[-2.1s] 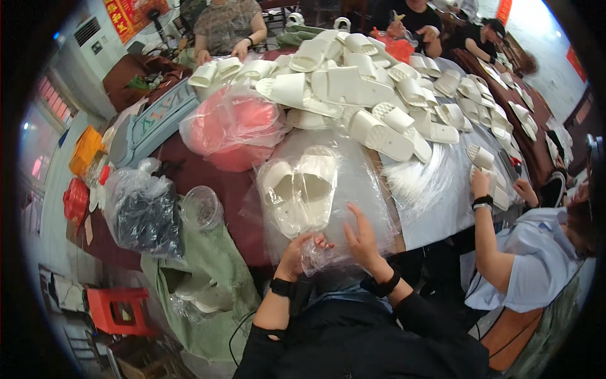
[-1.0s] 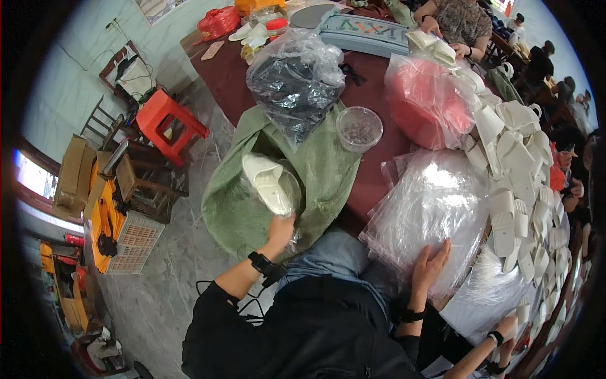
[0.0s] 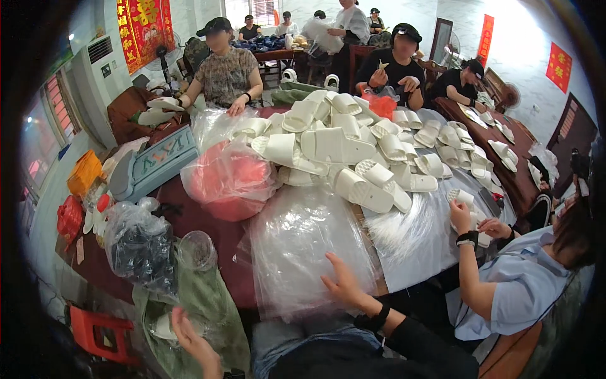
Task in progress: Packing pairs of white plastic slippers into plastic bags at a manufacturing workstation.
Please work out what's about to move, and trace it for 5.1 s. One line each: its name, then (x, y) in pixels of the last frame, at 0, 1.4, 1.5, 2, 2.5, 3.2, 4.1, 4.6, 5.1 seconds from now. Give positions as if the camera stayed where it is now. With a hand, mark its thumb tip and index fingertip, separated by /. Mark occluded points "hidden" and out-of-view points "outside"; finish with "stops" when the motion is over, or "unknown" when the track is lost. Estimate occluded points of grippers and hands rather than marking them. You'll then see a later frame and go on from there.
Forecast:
stack of clear plastic bags: (322, 36) (322, 36) (322, 36) (322, 36) (322, 36) (337, 106) (348, 110) (327, 127) (308, 206)
left hand: (176, 325)/(174, 318) (319, 267)/(320, 249) (311, 275)/(309, 258) (314, 283)/(310, 265) (314, 284)/(311, 266) (316, 285)/(312, 269) (317, 282)/(312, 266) (314, 279)/(306, 258) (289, 249)/(288, 243)
right hand: (325, 276)/(331, 254) (354, 179)/(352, 166) (358, 163)/(358, 156) (373, 147)/(398, 126) (346, 140)/(376, 108) (353, 143)/(351, 126) (379, 125)/(378, 124) (378, 168)/(372, 160) (326, 299)/(315, 292)

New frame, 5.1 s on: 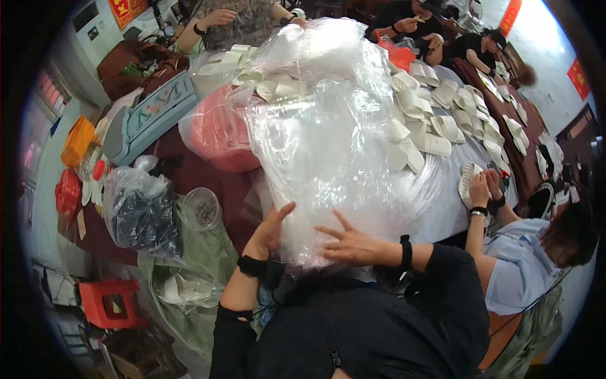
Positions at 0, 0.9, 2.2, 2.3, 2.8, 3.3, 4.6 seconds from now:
stack of clear plastic bags: (324, 171) (321, 196) (316, 196) (317, 196) (314, 197) (320, 202) (354, 184)
stack of clear plastic bags: (322, 47) (315, 58) (297, 52) stops
left hand: (295, 206)/(293, 197) (296, 235)/(287, 213) (289, 227)/(298, 222) (287, 227)/(298, 223) (286, 219)/(266, 196) (281, 225)/(276, 210) (318, 230)/(314, 206)
right hand: (332, 259)/(321, 251) (357, 77)/(356, 79) (347, 208)/(369, 174) (354, 208)/(375, 180) (337, 216)/(349, 184) (338, 200)/(344, 202) (390, 193)/(385, 191)

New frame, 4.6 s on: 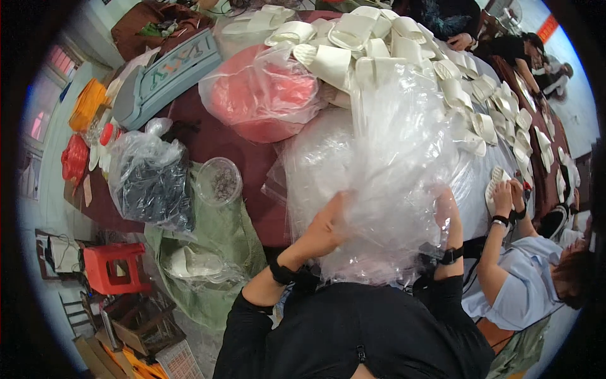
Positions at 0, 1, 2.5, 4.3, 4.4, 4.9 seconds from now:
stack of clear plastic bags: (398, 175) (351, 188) (344, 191) (350, 190) (350, 190) (339, 182)
left hand: (350, 219)/(349, 192) (312, 190)/(308, 172) (279, 121)/(276, 105) (300, 224)/(299, 187) (299, 231)/(298, 196) (316, 231)/(304, 195)
right hand: (425, 186)/(420, 184) (320, 151)/(318, 128) (309, 159)/(302, 143) (369, 171)/(374, 139) (375, 174)/(383, 142) (369, 167)/(383, 141)

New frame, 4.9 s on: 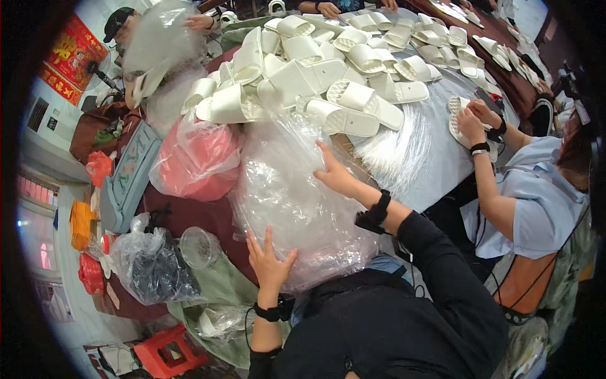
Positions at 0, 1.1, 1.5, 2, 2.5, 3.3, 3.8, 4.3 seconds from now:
pair of white slippers: (352, 109) (348, 102) (346, 126) (311, 188) (311, 188) (315, 185) stops
left hand: (296, 252)/(268, 226) (355, 235)/(341, 203) (304, 262)/(293, 241) (316, 255)/(296, 232) (310, 259)/(303, 237) (309, 249)/(301, 229) (307, 251)/(298, 233) (307, 254)/(296, 235)
right hand: (315, 174)/(319, 142) (350, 112)/(360, 105) (379, 156)/(379, 140) (327, 185)/(328, 173) (309, 204)/(305, 191) outside (451, 374)/(438, 375) outside

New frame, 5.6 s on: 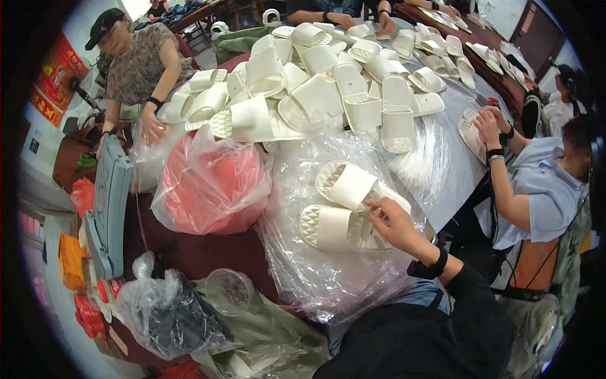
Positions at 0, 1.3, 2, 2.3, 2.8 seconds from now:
pair of white slippers: (352, 208) (403, 224) stops
left hand: (303, 335)/(306, 334) outside/(348, 377) (345, 373)/(340, 367) (336, 366)/(334, 367) (335, 365)/(333, 368)
right hand: (374, 217)/(371, 205) (553, 316)/(549, 328) (543, 330)/(543, 337) (540, 335)/(538, 341) (553, 311)/(547, 312)

